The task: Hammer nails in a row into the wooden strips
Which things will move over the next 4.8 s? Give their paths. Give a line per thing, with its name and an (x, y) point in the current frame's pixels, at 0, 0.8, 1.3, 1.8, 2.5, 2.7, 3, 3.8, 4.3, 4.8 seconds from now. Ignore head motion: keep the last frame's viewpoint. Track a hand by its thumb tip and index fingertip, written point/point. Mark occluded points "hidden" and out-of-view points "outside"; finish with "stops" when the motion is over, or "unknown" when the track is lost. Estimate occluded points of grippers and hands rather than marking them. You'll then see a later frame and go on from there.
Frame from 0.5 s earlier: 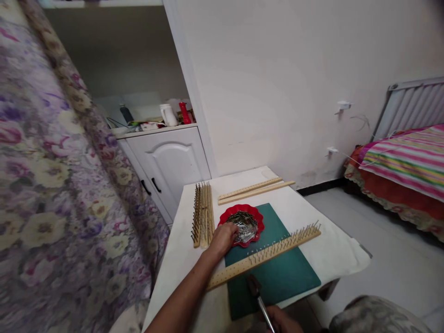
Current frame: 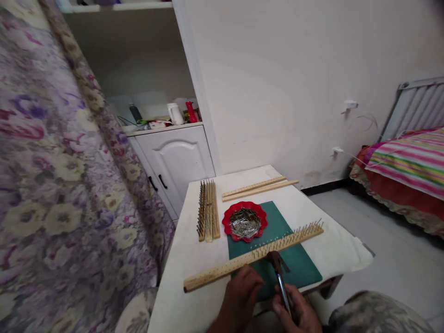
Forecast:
claw hammer: (280, 280) (291, 284) (286, 285) (284, 284) (259, 267) (255, 265) (254, 266) (258, 281) (260, 279) (276, 268)
metal nail: hidden (270, 298) (246, 253) (247, 253) (248, 253) (247, 253) (247, 253) hidden hidden hidden
left hand: (260, 283)/(264, 291) (269, 300)/(268, 302) (245, 252)/(249, 256) (246, 252)/(250, 256) (247, 253)/(251, 258) (246, 254)/(250, 258) (246, 255)/(249, 259) (236, 229)/(236, 230) (235, 228)/(236, 230) (250, 284)/(253, 287)
right hand: (276, 301)/(275, 291) (279, 298)/(282, 286) (279, 297)/(280, 287) (276, 298)/(277, 289) (259, 277)/(255, 275) (254, 274)/(250, 270) (253, 275)/(250, 275) (260, 299)/(255, 297) (262, 299)/(255, 296) (270, 283)/(270, 274)

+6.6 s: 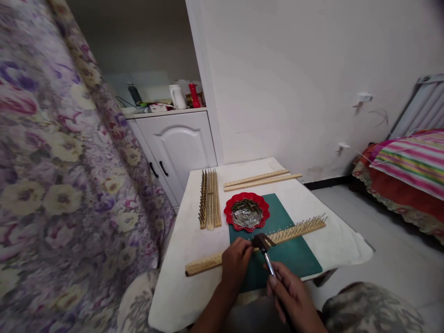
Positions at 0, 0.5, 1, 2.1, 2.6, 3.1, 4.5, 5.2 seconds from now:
metal nail: hidden hidden hidden hidden hidden (241, 230) (245, 242) (247, 242)
left hand: (251, 247)/(253, 252) (250, 248)/(251, 255) (250, 249)/(253, 254) (243, 221)/(238, 224) (240, 222)/(238, 226) (244, 232)/(244, 230) (245, 242)/(246, 244) (245, 243)/(248, 244)
right hand: (270, 274)/(264, 271) (266, 277)/(259, 272) (268, 277)/(261, 272) (267, 265)/(264, 260) (265, 265)/(263, 261) (263, 267)/(265, 259) (270, 278)/(271, 269) (271, 278)/(270, 268)

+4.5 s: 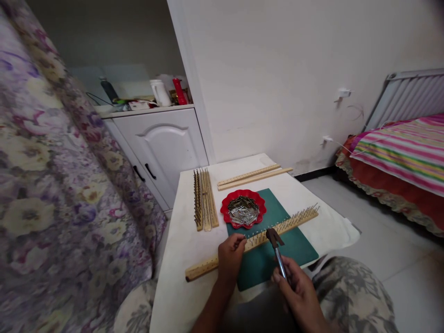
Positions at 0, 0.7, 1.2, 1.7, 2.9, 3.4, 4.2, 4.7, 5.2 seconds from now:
claw hammer: (280, 260) (278, 260) (258, 252) (256, 252) (270, 263) (270, 261) (273, 259) (266, 252) (269, 256)
metal nail: hidden hidden hidden hidden hidden (237, 223) (255, 271) (252, 260) (247, 242)
left hand: (245, 240)/(246, 242) (246, 241)/(248, 241) (244, 242)/(247, 245) (243, 242)/(245, 247) (238, 222)/(237, 224) (238, 222)/(240, 223) (258, 273)/(257, 275) (251, 259)/(255, 264) (246, 245)/(248, 247)
right hand: (274, 272)/(274, 263) (275, 272)/(273, 262) (259, 263)/(253, 256) (257, 263)/(251, 256) (268, 278)/(264, 268) (268, 275)/(266, 267) (265, 271)/(267, 260) (263, 264)/(263, 256) (266, 265)/(265, 259)

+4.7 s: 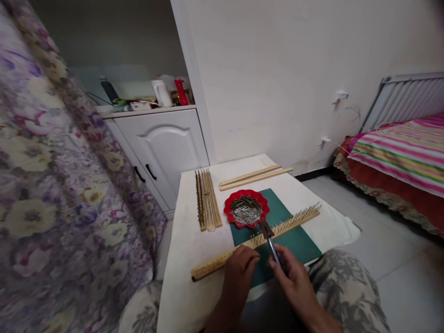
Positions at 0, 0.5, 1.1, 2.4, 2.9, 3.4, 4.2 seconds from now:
claw hammer: (273, 250) (276, 254) (270, 256) (268, 259) (273, 258) (273, 256) (279, 250)
metal nail: (258, 258) (252, 241) (253, 242) (253, 243) hidden hidden hidden
left hand: (258, 257)/(261, 262) (251, 243)/(253, 246) (252, 244)/(255, 246) (250, 247)/(254, 248) (242, 221)/(245, 220) unknown
right hand: (271, 261)/(269, 254) (274, 263)/(271, 257) (269, 267)/(265, 260) (269, 274)/(265, 268) (273, 273)/(270, 267) (274, 272)/(269, 266) (274, 260)/(274, 255)

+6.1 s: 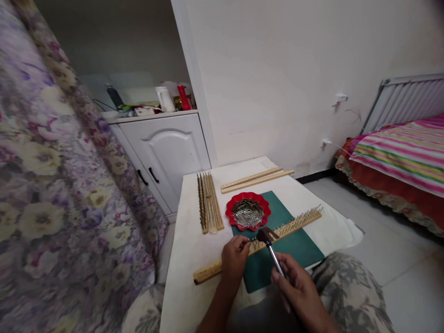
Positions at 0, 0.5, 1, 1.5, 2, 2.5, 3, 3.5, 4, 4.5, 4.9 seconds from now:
claw hammer: (273, 255) (259, 255) (264, 257) (280, 260) (276, 274) (275, 270) (277, 270) (279, 271) (283, 259) (282, 260) (287, 261)
metal nail: hidden hidden hidden hidden hidden hidden hidden (242, 222) (268, 271) (268, 270) (256, 240)
left hand: (248, 244)/(250, 245) (247, 245)/(249, 249) (247, 249)/(249, 246) (251, 249)/(252, 242) (245, 246)/(247, 242) (241, 220)/(245, 223) (242, 220)/(244, 224) (244, 222)/(245, 222) (265, 267)/(262, 268) (265, 271)/(270, 276) (256, 240)/(258, 243)
right hand: (273, 269)/(270, 259) (263, 271)/(257, 261) (267, 273)/(261, 262) (280, 275)/(275, 264) (279, 293)/(274, 286) (279, 291)/(272, 287) unknown

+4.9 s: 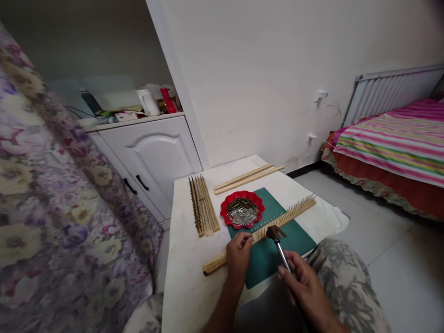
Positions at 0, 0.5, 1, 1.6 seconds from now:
claw hammer: (282, 253) (281, 252) (266, 246) (263, 247)
right hand: (279, 264)/(278, 260) (278, 265)/(279, 261) (267, 256)/(263, 252) (264, 259)/(262, 259)

